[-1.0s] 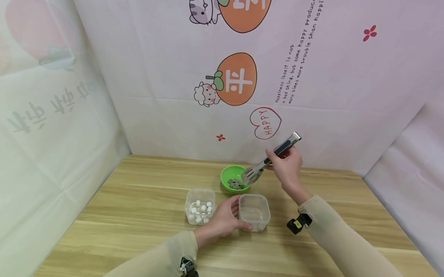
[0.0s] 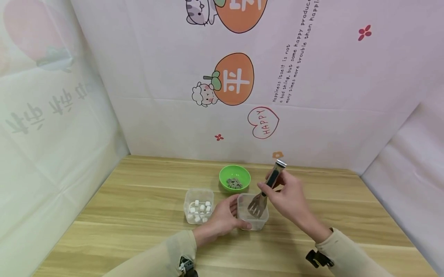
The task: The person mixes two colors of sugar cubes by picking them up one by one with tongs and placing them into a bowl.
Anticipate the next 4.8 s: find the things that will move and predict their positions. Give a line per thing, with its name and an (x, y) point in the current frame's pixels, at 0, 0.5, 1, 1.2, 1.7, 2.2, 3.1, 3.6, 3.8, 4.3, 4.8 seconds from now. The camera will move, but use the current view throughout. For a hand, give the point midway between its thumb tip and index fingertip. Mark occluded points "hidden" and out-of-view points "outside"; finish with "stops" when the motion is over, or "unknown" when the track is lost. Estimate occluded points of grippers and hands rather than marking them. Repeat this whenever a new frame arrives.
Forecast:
metal tongs with dark teal grips: (268, 188) (262, 192) (263, 190) (264, 190) (266, 191) (267, 191) (280, 180) (277, 167) (270, 163) (260, 159) (253, 161)
right hand: (267, 182) (261, 190) (261, 185) (263, 185) (265, 186) (267, 186) (285, 170) (282, 157) (277, 153) (267, 150) (259, 151)

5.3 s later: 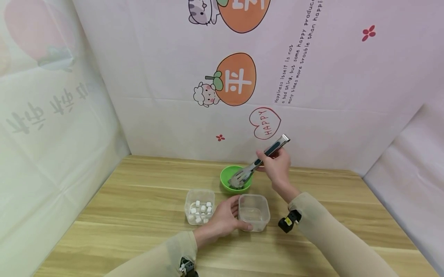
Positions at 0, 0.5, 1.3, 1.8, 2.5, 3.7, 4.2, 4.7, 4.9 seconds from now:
metal tongs with dark teal grips: (259, 162) (276, 166) (279, 185) (268, 190) (269, 188) (267, 190) (266, 189) (272, 185) (277, 183)
right hand: (266, 152) (281, 156) (281, 176) (269, 182) (271, 178) (267, 182) (266, 183) (275, 176) (281, 172)

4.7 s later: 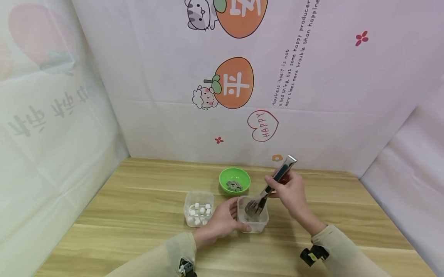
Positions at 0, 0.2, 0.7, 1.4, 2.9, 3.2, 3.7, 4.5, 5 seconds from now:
metal tongs with dark teal grips: (271, 186) (275, 185) (277, 175) (265, 162) (278, 181) (274, 187) (262, 192) stops
right hand: (273, 177) (279, 174) (284, 164) (273, 153) (282, 171) (276, 179) (261, 189) (261, 184) (263, 188)

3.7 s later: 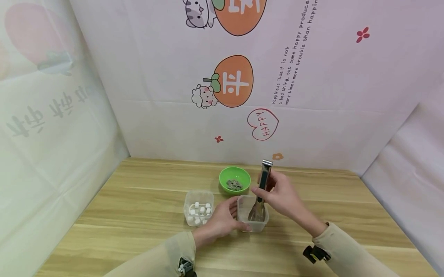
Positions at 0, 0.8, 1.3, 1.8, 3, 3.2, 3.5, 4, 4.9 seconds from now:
metal tongs with dark teal grips: (262, 191) (262, 190) (263, 193) (267, 191) (279, 169) (277, 163) (270, 158) (263, 157) (271, 165)
right hand: (261, 188) (261, 183) (263, 187) (267, 184) (283, 158) (281, 153) (275, 148) (269, 148) (276, 154)

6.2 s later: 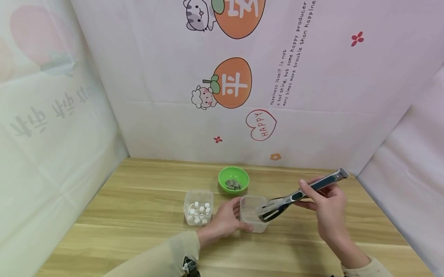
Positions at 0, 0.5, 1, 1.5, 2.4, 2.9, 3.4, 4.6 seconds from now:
metal tongs with dark teal grips: (300, 195) (305, 210) (303, 224) (299, 232) (297, 232) (302, 232) (293, 227) (283, 229)
clear plastic container, nearly empty: (255, 215) (261, 214) (265, 212) (269, 211) stops
left hand: (252, 213) (257, 213) (263, 212) (267, 211) (261, 200) (240, 195) (211, 184) (188, 180)
right hand: (307, 182) (311, 197) (307, 209) (305, 215) (303, 219) (306, 228) (292, 218) (282, 224)

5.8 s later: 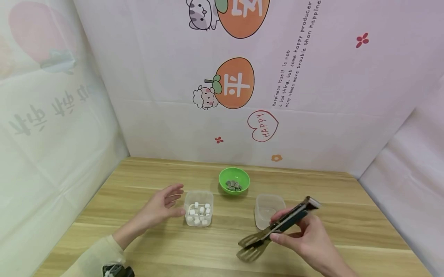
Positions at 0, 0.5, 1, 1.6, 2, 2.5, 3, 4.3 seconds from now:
metal tongs with dark teal grips: (278, 228) (271, 217) (262, 200) (245, 187) (232, 183) (223, 186) (218, 190) (222, 185)
left hand: (189, 199) (196, 205) (200, 207) stops
right hand: (277, 228) (271, 215) (263, 197) (247, 183) (232, 181) (223, 184) (219, 188) (222, 183)

